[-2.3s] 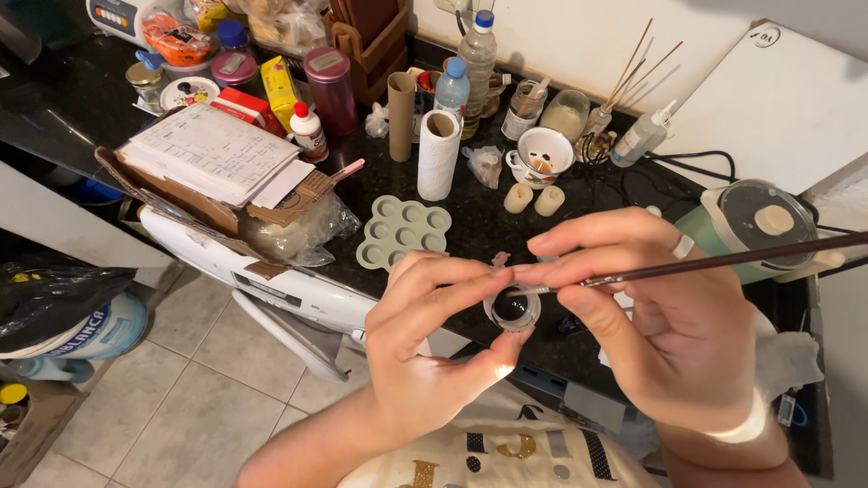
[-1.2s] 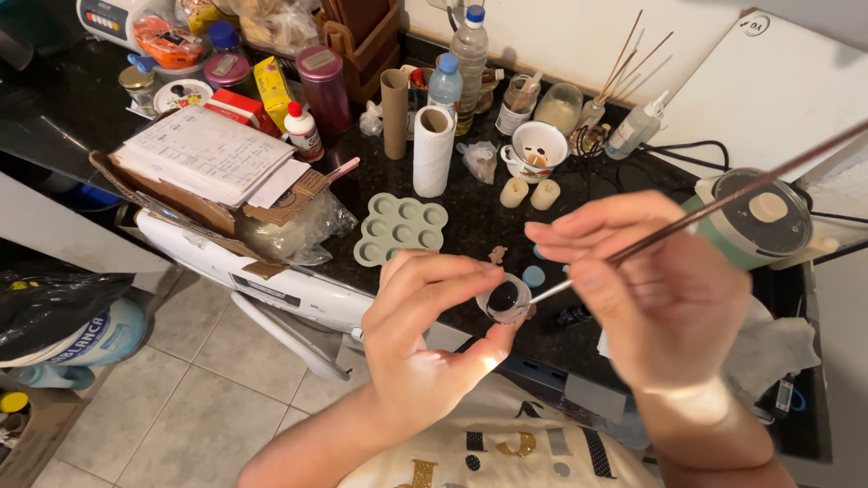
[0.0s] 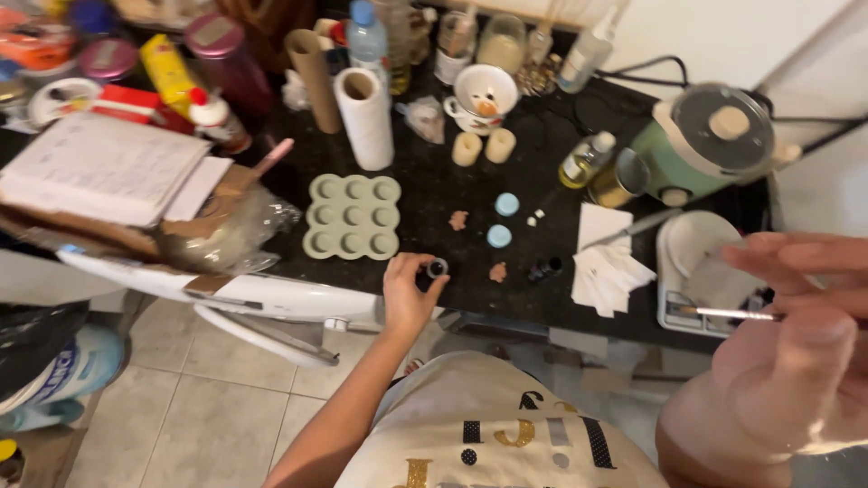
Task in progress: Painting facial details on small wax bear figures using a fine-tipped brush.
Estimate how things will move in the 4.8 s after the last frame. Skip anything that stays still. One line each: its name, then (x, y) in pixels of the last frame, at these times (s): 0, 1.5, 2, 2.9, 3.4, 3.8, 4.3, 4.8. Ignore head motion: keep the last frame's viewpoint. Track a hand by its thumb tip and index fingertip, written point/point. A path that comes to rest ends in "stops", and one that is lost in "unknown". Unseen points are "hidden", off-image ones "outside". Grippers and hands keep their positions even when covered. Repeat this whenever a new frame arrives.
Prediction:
long fine-tipped paintbrush: (753, 316) (861, 341) (704, 405) (691, 400) (684, 396) (702, 388) (737, 374) (710, 399)
small brown wax bear: (498, 272) (615, 323) (620, 360) (607, 359) (607, 359) (610, 359) (604, 360) (612, 363)
left hand: (445, 273)/(434, 261) (647, 354)/(624, 331) (655, 388)/(622, 364) (643, 386)/(605, 366) (641, 384)/(608, 364) (643, 386)/(608, 363) (620, 391)/(607, 364) (626, 392)/(609, 365)
right hand: (833, 306)/(785, 309) (800, 352)/(776, 340) (696, 410)/(730, 410) (692, 414)/(724, 413) (683, 408)/(723, 406) (709, 404)/(731, 405) (746, 387)/(755, 378) (734, 418)/(752, 406)

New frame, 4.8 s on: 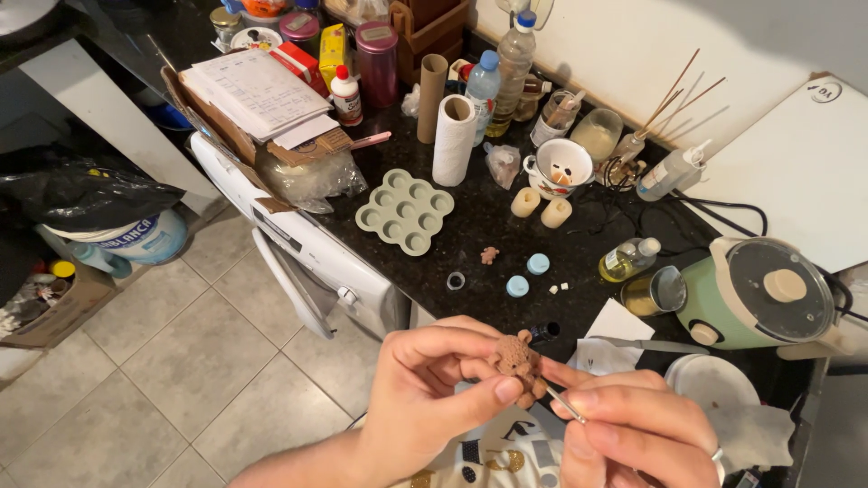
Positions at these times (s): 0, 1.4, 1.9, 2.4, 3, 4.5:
right hand: (580, 428)/(600, 429) (570, 433)/(591, 436) (571, 436)/(594, 436) (573, 441)/(593, 440) (593, 443)/(600, 425) (592, 445)/(602, 431)

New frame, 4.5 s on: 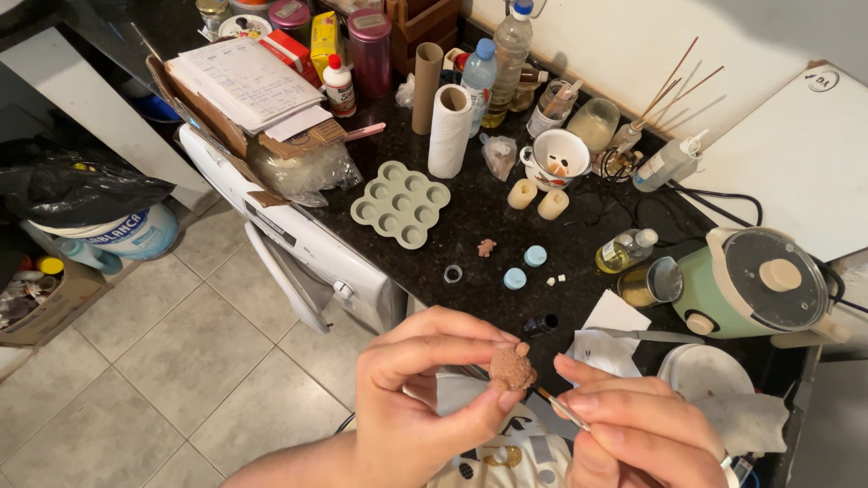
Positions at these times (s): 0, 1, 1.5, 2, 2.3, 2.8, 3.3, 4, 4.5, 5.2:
long fine-tipped paintbrush: (571, 416) (588, 430) (570, 416) (567, 418) (568, 419) (564, 419) (630, 431) (634, 430) (748, 468) outside
small brown wax bear: (513, 369) (511, 367) (506, 366) (506, 367) (505, 368) (505, 368) (514, 354) (519, 360) (513, 339) (518, 314)
left hand: (519, 390)/(504, 357) (520, 389)/(504, 359) (515, 376)/(491, 353) (513, 379)/(491, 353) (513, 378)/(490, 355) (513, 378)/(489, 355) (510, 374)/(507, 345) (512, 378)/(511, 358) (507, 366)/(508, 349) (518, 312)/(520, 306)
right hand: (596, 439)/(606, 424) (599, 452)/(618, 442) (569, 431)/(593, 442) (564, 435)/(589, 439) (567, 428)/(592, 440) (564, 430)/(589, 437) (634, 449)/(652, 439) (642, 437)/(659, 436) (652, 404)/(674, 410) outside

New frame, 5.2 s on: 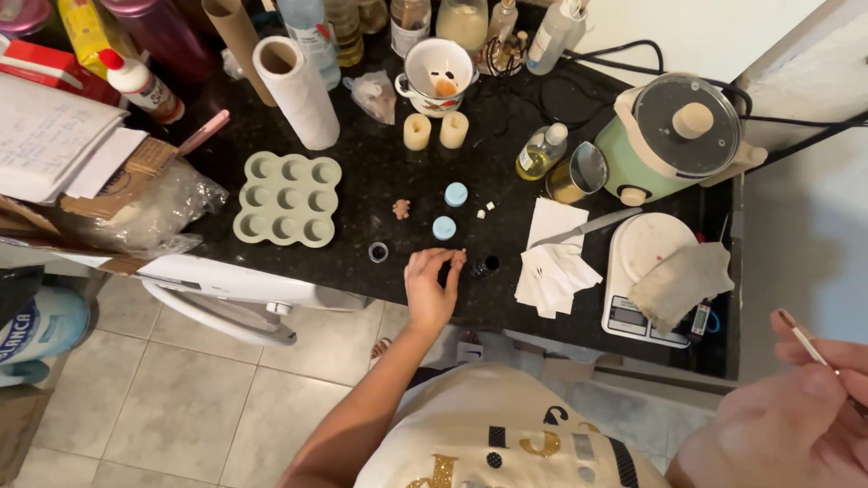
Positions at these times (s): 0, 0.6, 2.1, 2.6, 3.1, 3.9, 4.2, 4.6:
long fine-tipped paintbrush: (834, 371) (838, 295) (418, 456) (379, 475) (370, 470) (396, 442) (393, 440) (381, 445)
small clear cup of black paint: (378, 252) (378, 252) (274, 373) (259, 369) (227, 385) (233, 378) (239, 377) (232, 378)
left hand: (456, 261)/(456, 254) (442, 264)/(439, 262) (293, 382)/(258, 358) (283, 375)/(242, 352) (248, 398)/(220, 363) (252, 391)/(230, 359) (263, 383)/(230, 360) (257, 385)/(225, 361)
right hand: (829, 376)/(837, 370) (812, 279)/(844, 275) (362, 411)/(356, 405) (326, 410)/(321, 399) (324, 401)/(321, 401) (318, 382)/(327, 377) (322, 378)/(331, 377) (314, 387)/(322, 387)

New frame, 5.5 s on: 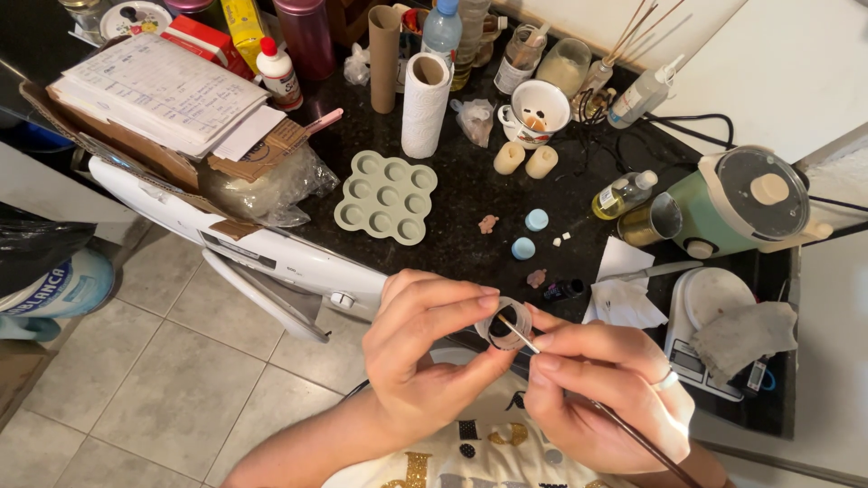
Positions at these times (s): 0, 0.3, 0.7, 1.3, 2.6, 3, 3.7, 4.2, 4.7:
long fine-tipped paintbrush: (613, 418) (615, 417) (659, 400) (797, 403) outside (781, 434) (759, 463) (773, 476) (768, 468)
small clear cup of black paint: (505, 323) (505, 324) (510, 327) (490, 281) hidden (598, 358) stops
small brown wax bear: (487, 224) (487, 224) (487, 224) (487, 224) (670, 321) (695, 441) (679, 471) stops
left hand: (516, 335)/(490, 305) (517, 334)/(491, 306) (524, 337)/(499, 308) (497, 286)/(493, 270) (743, 360)/(688, 333) outside/(718, 445) outside/(689, 461) outside/(689, 463) outside/(686, 459)
right hand: (540, 351)/(550, 359) (543, 355)/(554, 361) (561, 348)/(578, 345) (723, 345)/(721, 355) (819, 344)/(825, 347) (770, 423)/(809, 463) (753, 463)/(810, 487) (771, 485)/outside (763, 479)/outside

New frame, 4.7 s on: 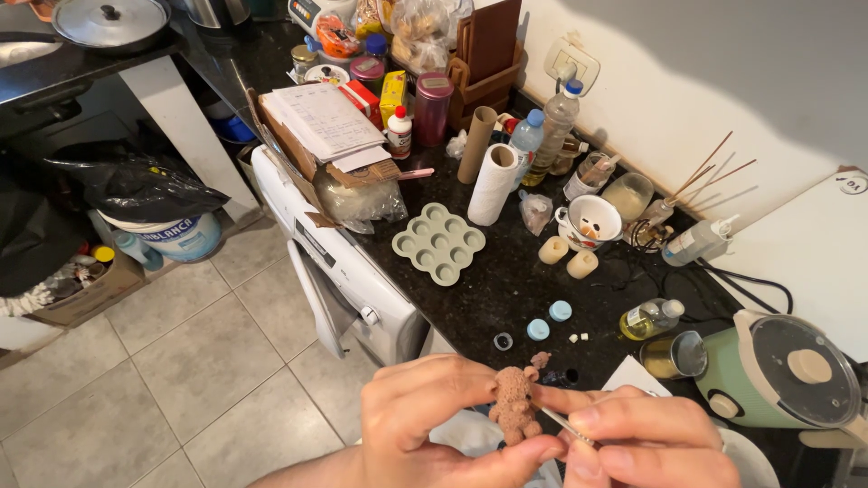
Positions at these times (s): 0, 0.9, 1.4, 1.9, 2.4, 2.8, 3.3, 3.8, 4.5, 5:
long fine-tipped paintbrush: (579, 434) (653, 307) (712, 207) (698, 194) (686, 176) (702, 183) (711, 191) (716, 193) (760, 205) (766, 224)
left hand: (560, 445)/(515, 391) (535, 447)/(516, 406) (501, 433)/(497, 407) (503, 434)/(506, 403) (508, 428)/(499, 404) (514, 432)/(505, 407) (513, 434)/(510, 406) (512, 436)/(506, 408) (532, 447)/(510, 399) (532, 450)/(508, 401)
right hand: (576, 447)/(612, 459) (727, 378)/(697, 380) (624, 338)/(590, 346) (582, 342)/(562, 349) (561, 340)/(553, 347) (561, 344)/(557, 349) (561, 345)/(560, 357) (563, 347)/(560, 351) (583, 357)/(574, 357) (573, 363)/(565, 359)

